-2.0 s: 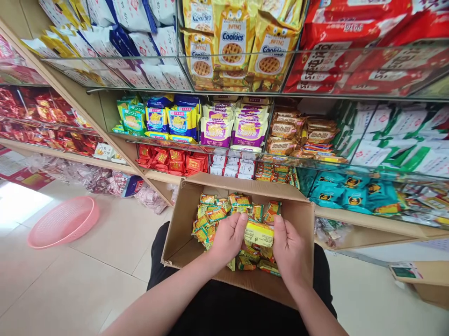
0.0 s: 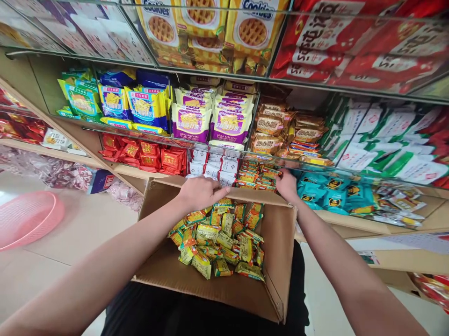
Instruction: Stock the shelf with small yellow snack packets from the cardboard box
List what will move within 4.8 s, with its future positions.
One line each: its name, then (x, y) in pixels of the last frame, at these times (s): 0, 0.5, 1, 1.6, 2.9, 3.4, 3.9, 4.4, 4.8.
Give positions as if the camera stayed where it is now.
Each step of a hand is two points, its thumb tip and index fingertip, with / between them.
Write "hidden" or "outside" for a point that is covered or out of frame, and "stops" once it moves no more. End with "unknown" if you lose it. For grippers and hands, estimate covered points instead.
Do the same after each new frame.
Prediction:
small yellow snack packet: hidden hidden hidden hidden (226, 249) (307, 195) (266, 172) hidden hidden
left hand: (229, 190)/(219, 190) (228, 185)/(217, 189) (229, 187)/(216, 191) (227, 191)/(215, 192) (209, 231)/(205, 249) (232, 198)/(229, 189) (229, 185)/(219, 190) stops
right hand: (276, 176)/(278, 171) (267, 172)/(268, 173) unknown

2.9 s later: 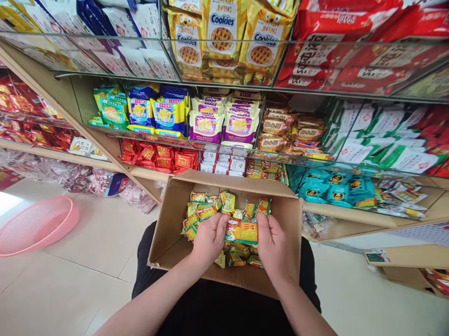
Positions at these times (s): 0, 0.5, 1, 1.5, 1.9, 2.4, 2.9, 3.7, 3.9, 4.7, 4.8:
small yellow snack packet: (242, 231) (312, 186) (272, 170) hidden hidden hidden hidden hidden hidden hidden hidden
small yellow snack packet: hidden hidden hidden hidden hidden hidden (250, 229) (257, 236) (260, 233) (274, 232) (283, 230)
left hand: (226, 216)/(224, 233) (245, 189)/(240, 182) (240, 179)/(230, 186) (239, 177)/(230, 185) (241, 180)/(229, 186) (239, 183)/(229, 187) (248, 225)/(250, 225) (243, 219)/(239, 226) (245, 216)/(240, 223) (267, 218)/(266, 223) (269, 209)/(271, 213)
right hand: (261, 215)/(256, 228) (314, 192)/(316, 188) (275, 171)/(276, 168) (270, 172)/(274, 169) (300, 186)/(296, 183) (257, 246)/(248, 239) (261, 225)/(258, 225) (280, 221)/(276, 223) (288, 222)/(272, 223) (278, 240)/(273, 223) (293, 232)/(288, 218)

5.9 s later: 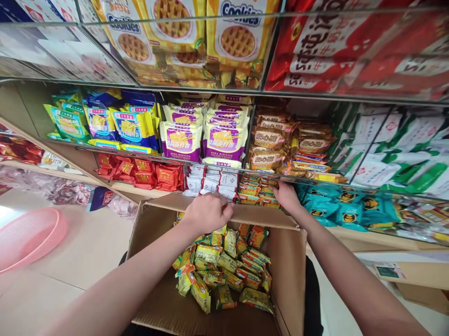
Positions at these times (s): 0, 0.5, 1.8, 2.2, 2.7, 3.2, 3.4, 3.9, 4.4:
small yellow snack packet: hidden hidden hidden hidden hidden (222, 306) (226, 298) (231, 291) (239, 293)
left hand: (232, 205)/(224, 211) (231, 207)/(223, 213) (231, 207)/(225, 211) (231, 213)/(224, 214) (212, 252)/(226, 243) (217, 269)/(220, 283) (213, 267)/(221, 276) (214, 265)/(216, 286) (222, 262)/(227, 281)
right hand: (272, 186)/(275, 183) (276, 191)/(280, 179) (293, 260)/(290, 250) (258, 258)/(253, 246) (255, 256)/(251, 251) (234, 288)/(233, 280) (248, 280)/(241, 283) (256, 285)/(248, 280) (271, 286)/(260, 275)

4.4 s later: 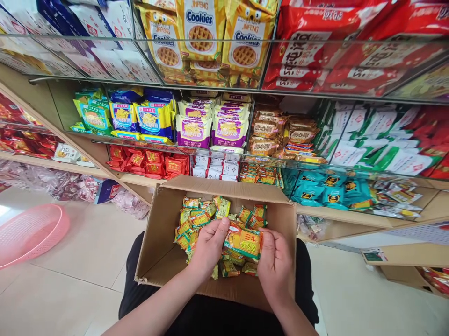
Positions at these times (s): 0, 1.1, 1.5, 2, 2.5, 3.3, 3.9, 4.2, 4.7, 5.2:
small yellow snack packet: (243, 242) (308, 197) (269, 177) (266, 177) (267, 179) hidden hidden hidden hidden hidden
left hand: (230, 220)/(233, 236) (251, 200)/(251, 195) (245, 187)/(236, 194) (243, 186)/(236, 193) (242, 186)/(235, 193) (243, 192)/(235, 197) (230, 237)/(235, 224) (230, 226)/(233, 232) (226, 227)/(228, 238) (233, 229)/(236, 237)
right hand: (267, 236)/(259, 233) (303, 209)/(310, 199) (273, 181)/(274, 174) (271, 181)/(271, 174) (276, 180)/(276, 175) (250, 241)/(249, 233) (242, 239)/(240, 230) (245, 240)/(243, 235) (254, 239)/(247, 240) (265, 246)/(255, 247)

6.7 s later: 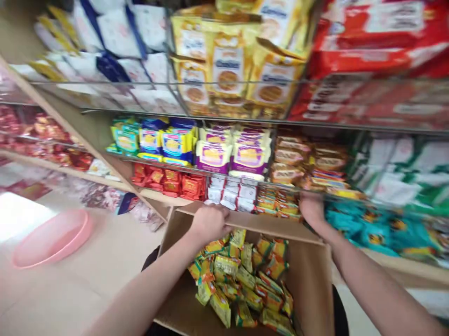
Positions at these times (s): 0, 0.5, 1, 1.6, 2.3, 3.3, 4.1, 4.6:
small yellow snack packet: hidden hidden hidden hidden (251, 267) (242, 282) (240, 282) (254, 284)
left hand: (230, 225)/(225, 216) (232, 234)/(222, 225) (230, 228)/(220, 220) (222, 230)/(232, 212) (236, 263)/(235, 249) (227, 248)/(227, 247) (246, 283)/(240, 261) (258, 302)/(255, 264)

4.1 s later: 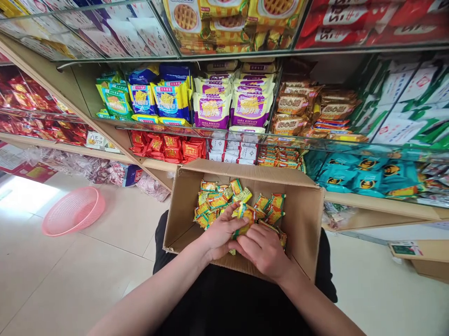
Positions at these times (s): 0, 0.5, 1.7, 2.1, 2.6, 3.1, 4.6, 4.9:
small yellow snack packet: (243, 219) (256, 218) (278, 209) (274, 222) (315, 166) hidden hidden hidden
left hand: (249, 218)/(243, 205) (260, 227)/(257, 204) (278, 214)/(271, 192) (270, 194)/(273, 197) (238, 162)/(232, 165) (234, 164)/(229, 171) stops
right hand: (237, 245)/(244, 251) (271, 214)/(270, 217) (277, 223)/(272, 212) (287, 228)/(289, 216) (320, 172)/(321, 167) (303, 143)/(302, 143) unknown

